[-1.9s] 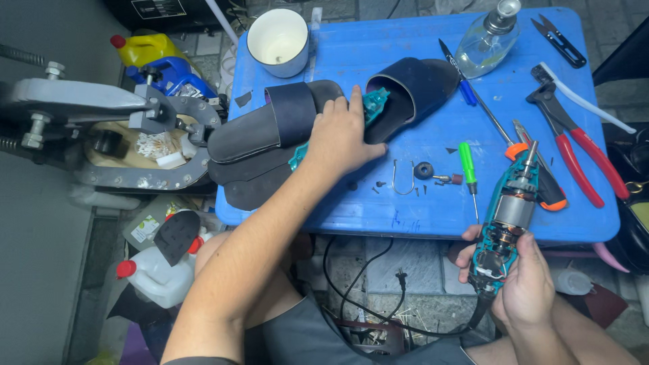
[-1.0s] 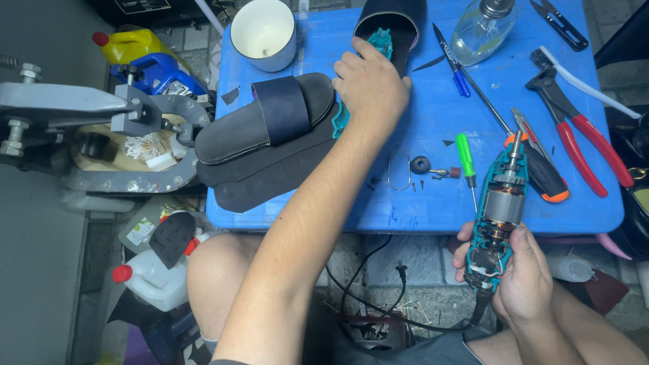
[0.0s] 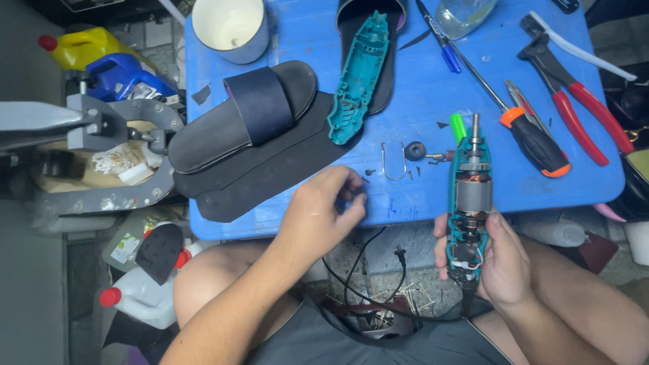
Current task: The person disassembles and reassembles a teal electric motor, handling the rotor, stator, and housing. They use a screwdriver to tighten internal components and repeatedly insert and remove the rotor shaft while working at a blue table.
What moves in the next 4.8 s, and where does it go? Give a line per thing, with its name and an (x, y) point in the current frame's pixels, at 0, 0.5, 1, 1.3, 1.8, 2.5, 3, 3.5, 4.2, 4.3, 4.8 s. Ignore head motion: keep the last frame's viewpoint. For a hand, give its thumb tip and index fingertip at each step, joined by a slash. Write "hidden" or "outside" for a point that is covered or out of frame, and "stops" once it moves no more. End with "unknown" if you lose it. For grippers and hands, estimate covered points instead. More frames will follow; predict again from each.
opened teal rotary tool with motor and cord: (472, 203) (456, 211) (454, 212) (475, 206) (532, 199) (492, 196) (461, 159) (444, 156) (452, 154) (452, 152) (442, 153)
navy and black slide sandal: (243, 117) (243, 117) (243, 117) (243, 117) (243, 117) (243, 117) (239, 113) (214, 104) (265, 111) stops
small round black cap: (361, 193) (420, 243) (425, 242) (349, 178) (334, 174) stops
left hand: (362, 201)/(355, 184) (412, 252)/(419, 235) (419, 253)/(423, 233) (344, 188)/(347, 175) (330, 189)/(331, 172) (81, 234)/(89, 230) (184, 155)/(136, 133) (185, 156)/(127, 96) (242, 160)/(204, 109) (245, 166)/(206, 110) (249, 166)/(209, 111)
right hand: (498, 212)/(453, 211) (483, 221)/(433, 207) (477, 221)/(426, 209) (499, 214)/(446, 197) (561, 212)/(502, 194) (518, 213)/(473, 207) (483, 181)/(437, 200) (467, 168)/(421, 191) (474, 170)/(437, 164) (477, 167)/(432, 171) (463, 167)/(418, 172)

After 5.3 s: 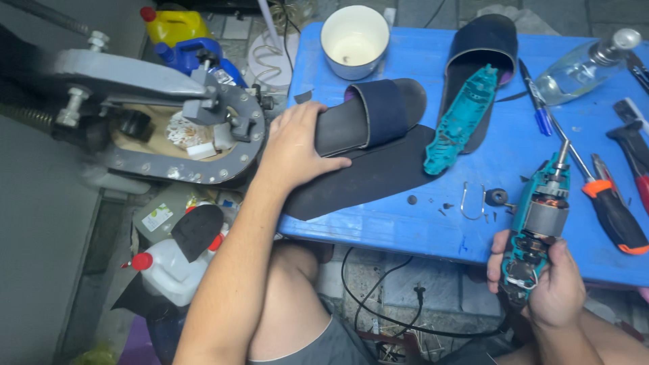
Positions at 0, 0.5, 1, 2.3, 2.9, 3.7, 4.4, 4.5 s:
opened teal rotary tool with motor and cord: (540, 225) (589, 252) (583, 271) (561, 274) (523, 286) (531, 271) stops
small round black cap: (412, 200) (412, 200) (412, 200) (412, 200) (412, 200) (412, 200) (417, 206) (424, 213)
left hand: (347, 163)/(323, 104) (449, 214)/(455, 203) (443, 213)/(457, 202) (509, 295)/(501, 291) (500, 278)/(504, 243) (473, 260)/(453, 265) (438, 221)/(439, 205) (468, 261)/(466, 248)
right hand: (567, 240)/(508, 240) (618, 271)/(553, 238) (625, 293)/(551, 255) (567, 313)/(542, 268) (554, 317)/(494, 267) (537, 318)/(514, 265) stops

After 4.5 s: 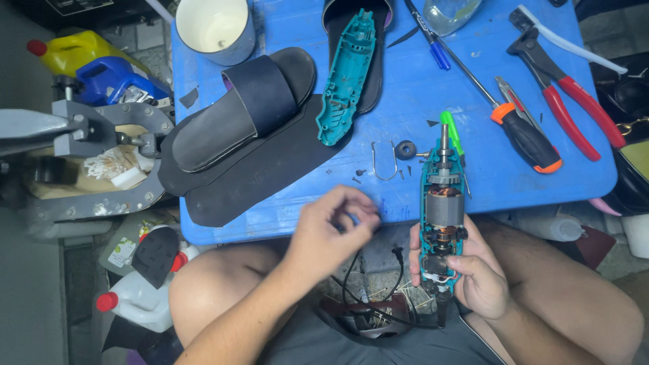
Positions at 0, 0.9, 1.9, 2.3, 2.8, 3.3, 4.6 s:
opened teal rotary tool with motor and cord: (443, 213) (434, 221) (426, 217) (427, 214) (434, 202) (451, 174) (413, 133)
small round black cap: (336, 181) (411, 238) (403, 229) (403, 227) (365, 197) hidden (332, 194)
left hand: (373, 221)/(369, 208) (408, 246)/(407, 235) (399, 235)/(403, 220) (397, 234)/(401, 220) (363, 208)/(367, 191) (328, 190)/(328, 178) (411, 202)/(404, 194)
right hand: (452, 259)/(429, 213) (437, 264)/(429, 213) (420, 258)/(430, 204) (422, 257)/(426, 206) (436, 246)/(429, 206) (471, 212)/(452, 184) (458, 210)/(441, 163)

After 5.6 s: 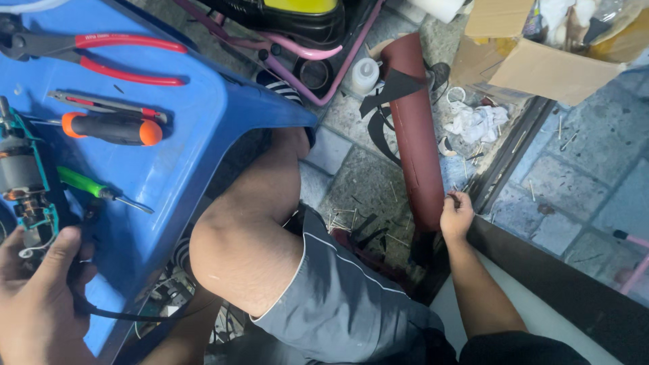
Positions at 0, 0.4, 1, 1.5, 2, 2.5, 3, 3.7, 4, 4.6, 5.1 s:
opened teal rotary tool with motor and cord: (25, 185) (34, 221) (48, 190) (63, 185) stops
left hand: (73, 239)/(44, 232) (86, 241)/(82, 258) (101, 250)/(24, 240) outside outside outside outside outside outside outside outside
right hand: (448, 180)/(449, 177) (428, 185)/(426, 181) (380, 237)/(388, 232) (381, 202)/(387, 196) unknown

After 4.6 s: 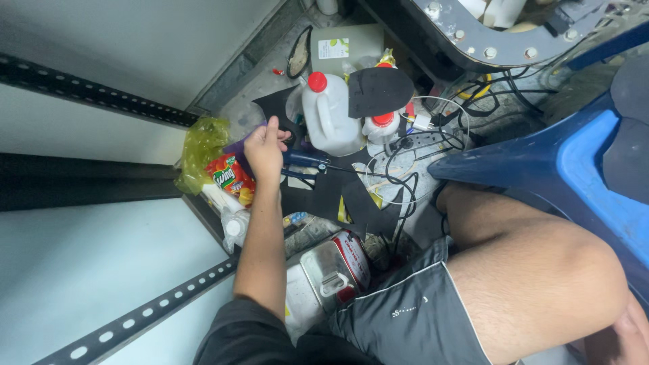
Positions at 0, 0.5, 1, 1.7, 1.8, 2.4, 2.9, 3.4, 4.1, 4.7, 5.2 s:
left hand: (275, 115)/(283, 129) (282, 166)/(292, 172) (279, 132)/(297, 143) (542, 138)/(540, 130) outside outside outside outside outside outside outside
right hand: (611, 300)/(603, 274) (628, 301)/(619, 275) (624, 344)/(619, 320) outside outside outside outside outside outside outside outside

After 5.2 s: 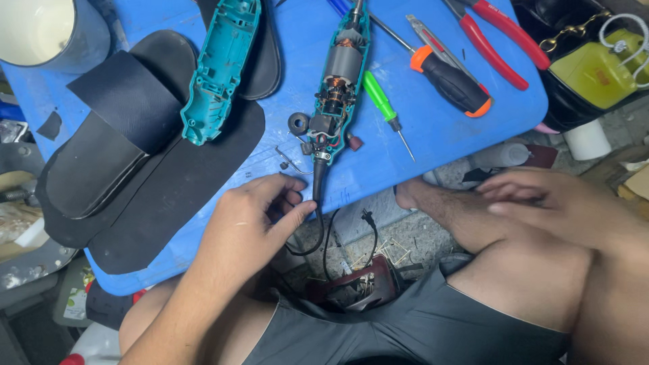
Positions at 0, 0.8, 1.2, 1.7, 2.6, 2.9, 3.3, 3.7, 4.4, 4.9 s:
opened teal rotary tool with motor and cord: (341, 79) (341, 79) (341, 79) (341, 79) (347, 73) (350, 70) (350, 70) (354, 70) (369, 104) (355, 145)
left hand: (312, 209)/(300, 187) (305, 216)/(294, 200) (294, 194)/(286, 178) (344, 200)/(347, 183) (214, 149)/(203, 127) (224, 153)/(211, 129) (265, 157)/(260, 136) (306, 157)/(307, 143) (309, 176)/(305, 159) (316, 200)/(314, 188)
right hand: (505, 209)/(496, 191) (482, 200)/(487, 197) (479, 202)/(485, 199) (484, 203)/(494, 187) (309, 127)/(360, 44) (324, 115)/(369, 39) (354, 91)/(373, 52) (355, 110)/(376, 59) (378, 159)/(361, 103) (365, 193)/(349, 138)

